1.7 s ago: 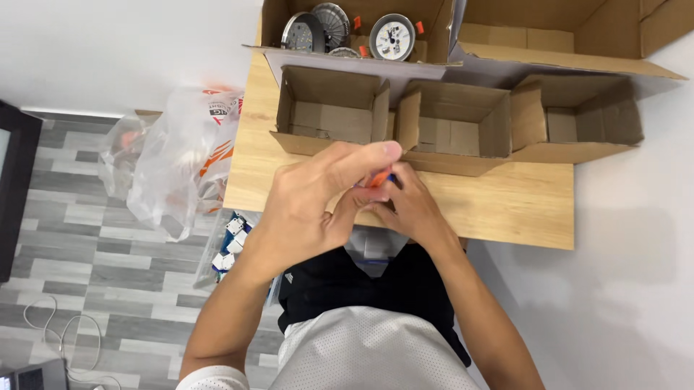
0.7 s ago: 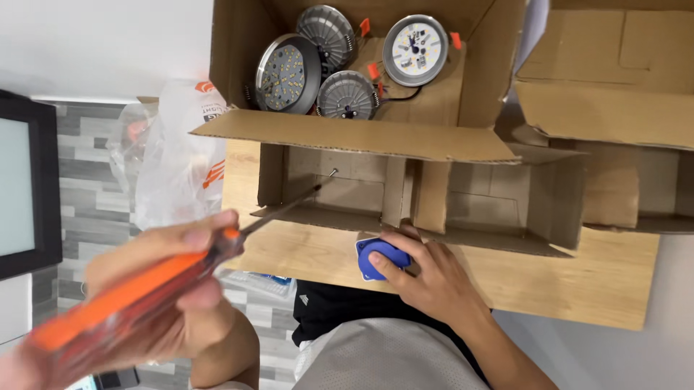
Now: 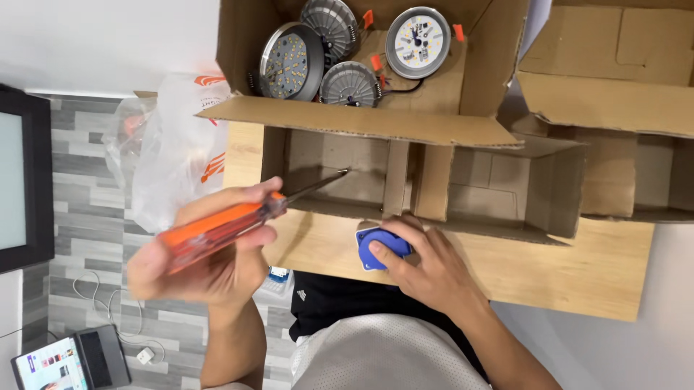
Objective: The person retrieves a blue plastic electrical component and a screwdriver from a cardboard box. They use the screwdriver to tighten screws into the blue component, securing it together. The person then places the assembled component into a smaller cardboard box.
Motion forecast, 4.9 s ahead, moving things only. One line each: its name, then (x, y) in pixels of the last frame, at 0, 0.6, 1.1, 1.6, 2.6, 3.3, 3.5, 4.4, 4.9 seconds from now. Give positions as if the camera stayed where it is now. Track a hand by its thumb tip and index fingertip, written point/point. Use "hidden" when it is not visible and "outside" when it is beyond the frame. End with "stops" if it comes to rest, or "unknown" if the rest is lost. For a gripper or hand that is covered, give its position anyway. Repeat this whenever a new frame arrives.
orange-handled screwdriver: (266, 209) (281, 311) (316, 302) (314, 298) (316, 290) (318, 292) (320, 292) (257, 360) (150, 362)
small metal screw: (348, 170) (437, 262) (448, 279) (442, 280) (439, 280) hidden hidden hidden (335, 242)
left hand: (267, 221)/(171, 249) (247, 331)/(165, 328) (288, 309)/(226, 296) (288, 303)/(228, 290) (296, 295)/(231, 271) (296, 296)/(234, 276) (300, 295)/(238, 274) (234, 382)/(146, 389) (159, 385)/outside
right hand: (386, 257)/(374, 241) (428, 303)/(444, 261) (438, 300)/(446, 288) (439, 293)/(441, 289) (426, 292)/(433, 298) (433, 296)/(440, 292) (432, 297)/(440, 293) (384, 316)/(390, 311) (343, 277)/(367, 255)

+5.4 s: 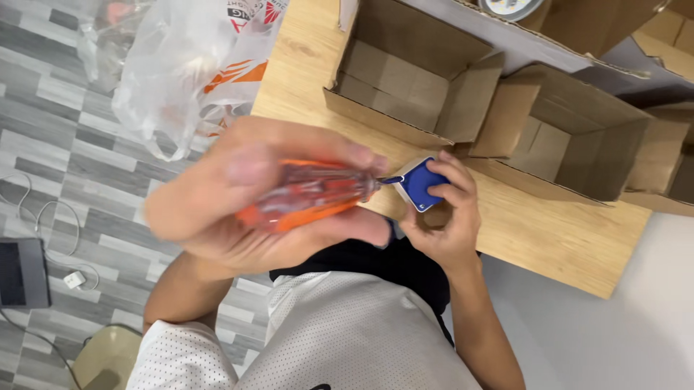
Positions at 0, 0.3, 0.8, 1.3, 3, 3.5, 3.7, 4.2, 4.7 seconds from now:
orange-handled screwdriver: (336, 186) (393, 219) (483, 214) (461, 203) (506, 135) (535, 122) (579, 128) (489, 175) (488, 186)
blue and white electrical socket: (422, 184) (431, 191) (425, 191) (417, 190) (453, 175) (442, 176) (427, 181) (427, 184) (420, 186)
left hand: (329, 216)/(365, 169) (412, 230)/(407, 170) (450, 210)/(511, 165) (423, 224)/(437, 171) (442, 213)/(424, 166) (426, 213)/(409, 167) (414, 221)/(398, 175) (431, 221)/(412, 171) (433, 216)/(414, 169)
right hand: (409, 200)/(432, 192) (398, 213)/(428, 193) (453, 228)/(484, 203) (533, 225)/(507, 220) (466, 81)/(463, 95) (524, 45)/(505, 74) (594, 75)/(562, 101) (436, 186)/(563, 158) (510, 212)/(498, 179)

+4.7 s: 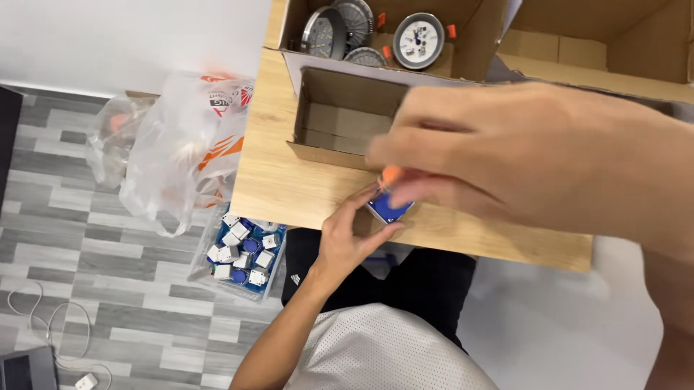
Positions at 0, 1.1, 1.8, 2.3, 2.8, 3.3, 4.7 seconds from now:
orange-handled screwdriver: (390, 177) hidden (407, 165) (406, 164) (405, 163) hidden hidden
blue and white electrical socket: (388, 206) hidden (388, 217) stops
left hand: (401, 227)/(374, 191) (395, 224)/(367, 204) (398, 226)/(366, 199) (390, 224)/(367, 206) (399, 227)/(369, 199) (396, 228)/(368, 209) (400, 227)/(367, 204)
right hand: (406, 190)/(398, 171) (385, 183)/(421, 174) (471, 179)/(405, 212) (339, 204)/(430, 172) (330, 209)/(409, 158) (358, 190)/(429, 156) (449, 179)/(407, 206)

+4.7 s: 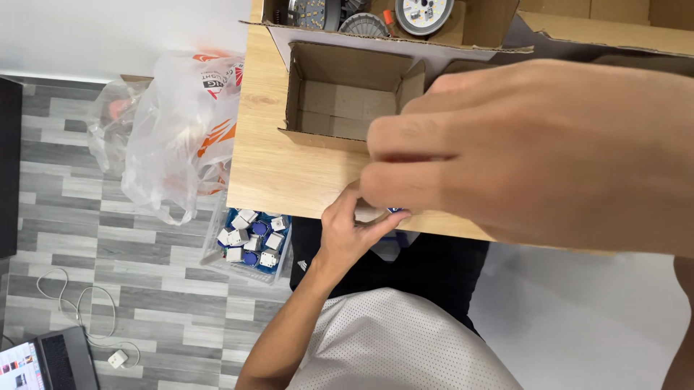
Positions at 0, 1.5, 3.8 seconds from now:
orange-handled screwdriver: hidden (599, 225) (529, 180)
blue and white electrical socket: (395, 209) (348, 209) (277, 270)
left hand: (406, 215)/(370, 192) (344, 218)/(339, 179) (263, 263)/(269, 268)
right hand: (456, 170)/(408, 204) (654, 225)/(674, 207) (554, 188)/(547, 180)

